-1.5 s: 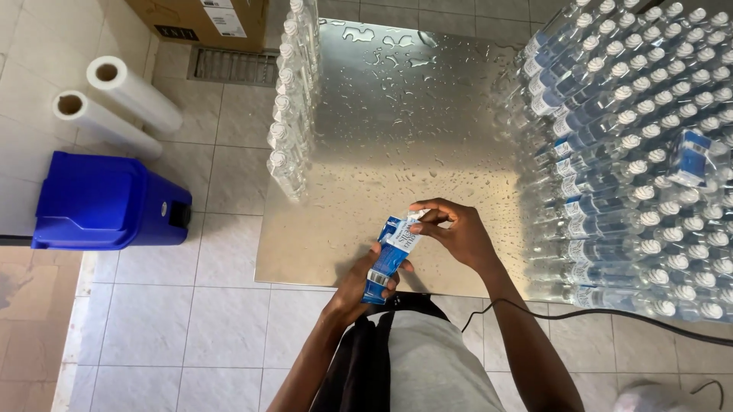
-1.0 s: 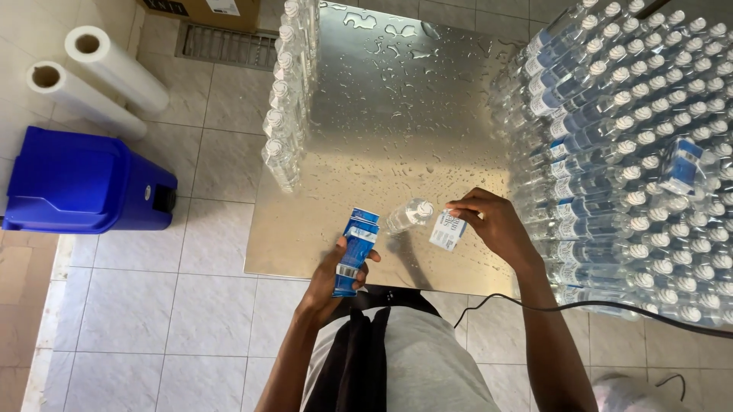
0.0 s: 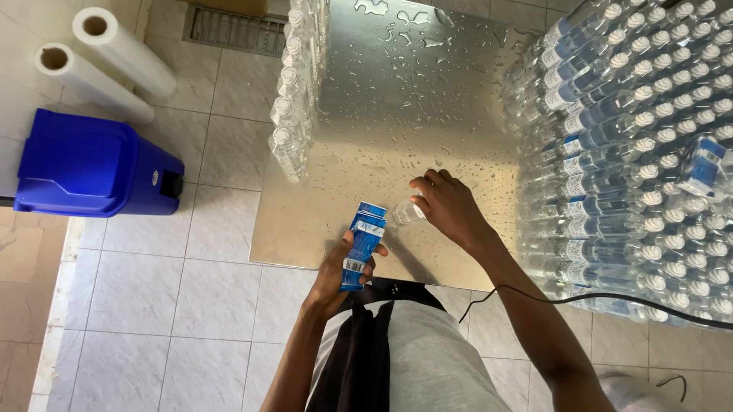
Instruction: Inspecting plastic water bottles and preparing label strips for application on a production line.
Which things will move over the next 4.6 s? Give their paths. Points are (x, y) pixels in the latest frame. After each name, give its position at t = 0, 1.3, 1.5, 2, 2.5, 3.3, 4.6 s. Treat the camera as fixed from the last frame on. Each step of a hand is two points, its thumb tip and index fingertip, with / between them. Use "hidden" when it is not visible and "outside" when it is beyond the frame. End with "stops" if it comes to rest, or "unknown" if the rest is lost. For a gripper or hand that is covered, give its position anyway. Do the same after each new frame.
stack of blue and white labels: (363, 246) (349, 247) (353, 246) (378, 233) (425, 209) (424, 223) (433, 248)
clear water bottle with white cap: (408, 211) (420, 206) (418, 206) (418, 204) (541, 116) hidden hidden
blue and white label sleeve: (421, 207) (407, 209) (403, 210) (405, 204) (521, 123) hidden hidden
left hand: (347, 231)/(377, 241) (334, 232)/(365, 243) (338, 232)/(369, 242) (367, 214)/(398, 232) (415, 192)/(435, 202) (417, 195)/(441, 219) (439, 230)/(453, 245)
right hand: (416, 200)/(415, 189) (401, 220)/(422, 192) (399, 218)/(418, 195) (412, 220)/(442, 185) (532, 120)/(566, 97) (431, 225)/(423, 212) (459, 234)/(460, 238)

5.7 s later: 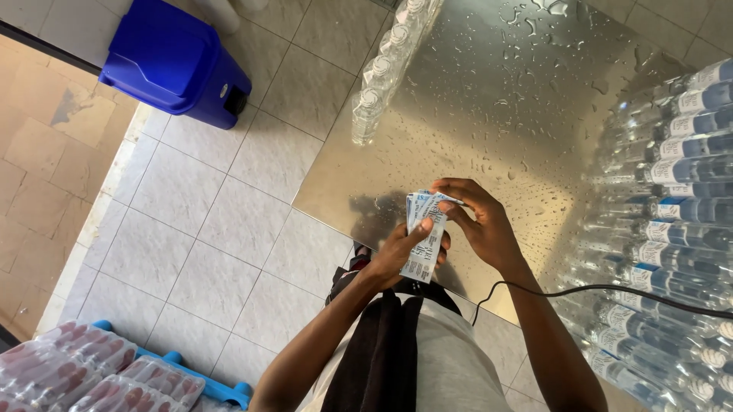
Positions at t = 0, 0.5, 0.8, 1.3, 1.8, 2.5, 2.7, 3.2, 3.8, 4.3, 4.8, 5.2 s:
stack of blue and white labels: (425, 236) (423, 220) (420, 225) (419, 206) (414, 285) (387, 293) (369, 291) (371, 283) (415, 238) (410, 261) (363, 246) (342, 247)
clear water bottle with white cap: (365, 119) (365, 119) (365, 119) (365, 119) (365, 119) (365, 119) (365, 119) (391, 149) (456, 199) stops
blue and white label sleeve: hidden hidden hidden hidden hidden hidden hidden hidden hidden (430, 248) (473, 201) (462, 201)
left hand: (428, 218)/(444, 233) (394, 196)/(445, 204) (414, 211)/(442, 212) (425, 202)/(443, 189) (332, 215)/(420, 216) (404, 261)/(414, 285) (381, 256)/(394, 275) (381, 256)/(399, 272) (430, 216)/(440, 238) (432, 237)/(444, 253) (375, 221)/(399, 219) (345, 220)/(372, 214)
right hand: (442, 205)/(434, 187) (443, 231)/(440, 209) (440, 212)/(447, 188) (425, 219)/(432, 202) (435, 292)/(425, 279) (395, 243)/(395, 204) (355, 140)/(381, 84) (384, 159)/(399, 122) (460, 213)/(472, 184) (447, 239)/(455, 229) (488, 197)/(497, 192) (467, 214)/(479, 214)

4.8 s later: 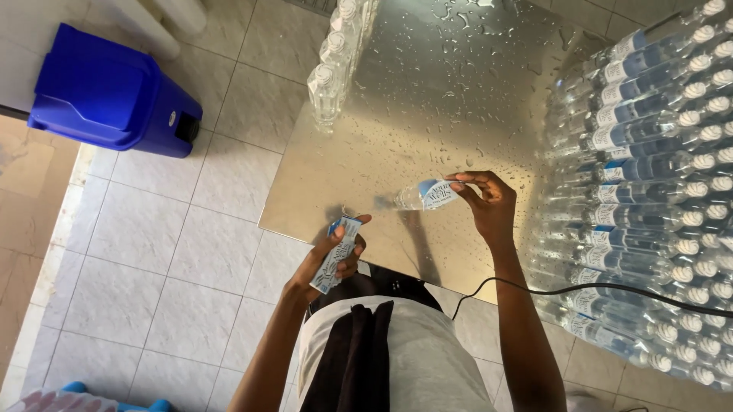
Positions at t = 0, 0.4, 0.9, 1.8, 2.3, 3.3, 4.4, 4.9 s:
stack of blue and white labels: (336, 254) (315, 259) (311, 261) (329, 253) (383, 235) (354, 247) (357, 244) (376, 260)
clear water bottle with white cap: (419, 197) (419, 197) (419, 197) (422, 193) (512, 154) hidden hidden hidden
clear water bottle with white cap: (324, 101) (324, 101) (324, 101) (324, 101) (324, 101) (324, 101) (445, 205) (441, 201)
blue and white label sleeve: (436, 192) (426, 193) (425, 194) (406, 195) (499, 150) hidden hidden hidden
left hand: (343, 227)/(368, 221) (313, 230)/(341, 220) (305, 233)/(334, 219) (330, 226)/(357, 216) (389, 210)/(408, 202) (358, 220)/(381, 210) (376, 220)/(410, 237) (400, 241)/(411, 261)
right hand: (450, 186)/(458, 180) (433, 205)/(444, 203) (430, 211)/(453, 170) (408, 214)/(449, 169) (509, 166)/(537, 141) (339, 119)/(347, 73) (428, 213)/(458, 189) (404, 245)/(411, 231)

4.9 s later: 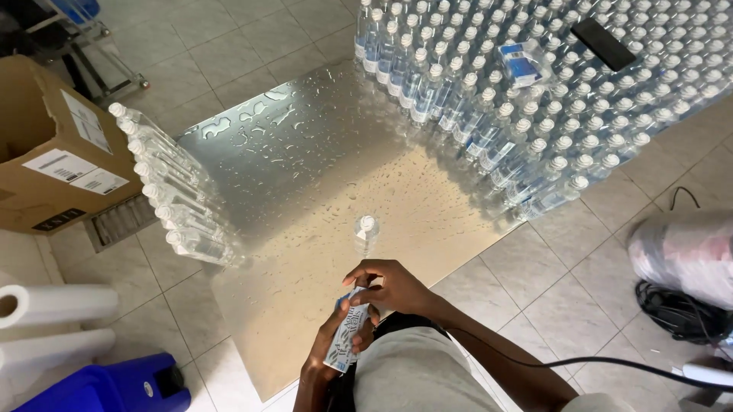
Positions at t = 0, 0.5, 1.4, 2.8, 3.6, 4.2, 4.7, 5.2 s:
stack of blue and white labels: (347, 330) (414, 277) (432, 247) (352, 350) (357, 342) (356, 344) (359, 321) (363, 298)
clear water bottle with white cap: (366, 235) (366, 235) (366, 235) (366, 235) (364, 236) (369, 232) (366, 220) (425, 108)
blue and white label sleeve: hidden (424, 257) (451, 212) (365, 226) (362, 242) (363, 242) (361, 228) (419, 122)
left hand: (346, 300)/(372, 302) (415, 249)/(433, 259) (417, 230)/(444, 240) (335, 329)/(359, 302) (336, 324)/(356, 297) (334, 329)/(355, 301) (343, 301)/(362, 278) (347, 279)/(366, 262)
right hand: (350, 301)/(345, 286) (428, 241)/(420, 234) (471, 182)/(460, 185) (386, 220)/(370, 216) (377, 243)/(369, 205) (371, 253)/(371, 226) (365, 231)/(370, 196) (425, 118)/(440, 80)

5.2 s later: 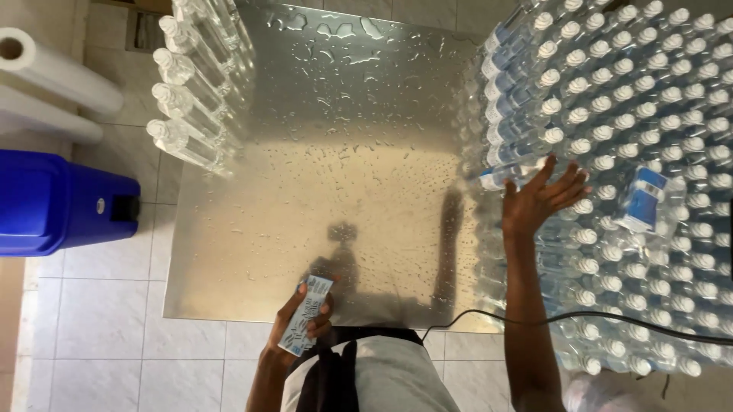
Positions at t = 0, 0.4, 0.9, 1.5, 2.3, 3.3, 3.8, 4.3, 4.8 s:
stack of blue and white labels: (306, 315) (286, 322) (172, 356) (197, 326) (271, 325) (296, 297) (289, 302) (280, 304) (272, 303)
clear water bottle with white cap: (191, 148) (191, 148) (189, 157) (321, 228) (341, 235) stops
blue and white label sleeve: hidden hidden hidden hidden (294, 304) (359, 262) (352, 226) (352, 233) (356, 227)
left hand: (305, 287)/(336, 279) (280, 294)/(314, 280) (157, 325)/(197, 303) (195, 291)/(234, 305) (282, 288)/(315, 301) (300, 267)/(325, 283) (292, 272)/(319, 288) (283, 273)/(310, 289) (275, 269)/(299, 287)
right hand: (503, 181)/(553, 152) (417, 171)/(451, 139) (178, 156)/(154, 125) (325, 235)/(326, 206) (314, 291)/(317, 261) (366, 239)/(365, 220) (369, 212)/(369, 203) (372, 239)/(372, 226) (345, 248)/(375, 211)

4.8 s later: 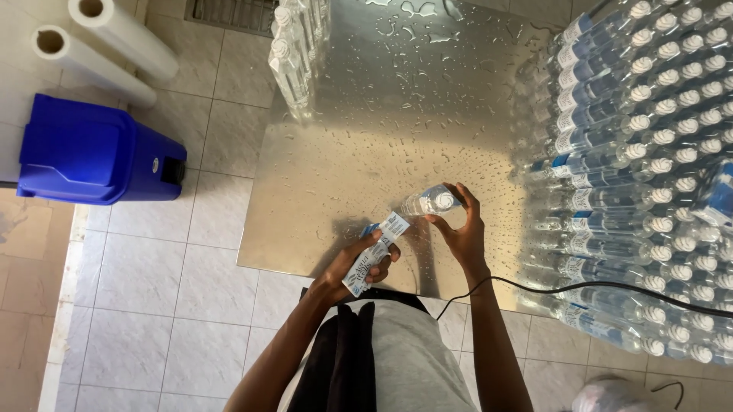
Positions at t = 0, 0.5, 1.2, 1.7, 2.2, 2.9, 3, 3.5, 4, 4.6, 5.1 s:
stack of blue and white labels: (373, 256) (340, 260) (347, 256) (371, 245) (332, 267) (269, 298) (270, 289) (320, 275) (313, 289) (349, 272) (349, 273)
clear water bottle with white cap: (429, 203) (427, 204) (434, 205) (583, 187) hidden hidden hidden hidden hidden hidden hidden
clear water bottle with white cap: (293, 85) (293, 85) (293, 85) (293, 85) (293, 85) (318, 125) (342, 141) (382, 214) (386, 207) stops
blue and white label sleeve: (439, 199) (416, 205) (422, 205) (558, 189) hidden hidden hidden hidden hidden hidden hidden
blue and white label sleeve: hidden hidden hidden hidden hidden hidden hidden hidden (364, 245) (366, 273) (373, 249)
left hand: (381, 224)/(398, 245) (342, 229)/(364, 248) (350, 233)/(375, 230) (375, 224)/(397, 224) (327, 246)/(350, 239) (255, 274)/(289, 274) (257, 263)/(292, 268) (327, 251)/(352, 267) (328, 250)/(348, 279) (361, 232)/(384, 244) (361, 234)/(379, 258)
right hand: (426, 218)/(459, 186) (406, 216)/(434, 189) (417, 215)/(454, 190) (564, 189)/(622, 180) (456, 149)/(489, 119) (314, 119)/(304, 89) (337, 146)/(332, 113) (376, 235)/(386, 207) (382, 237)/(388, 213) (374, 251)/(367, 232) (394, 238)/(398, 223)

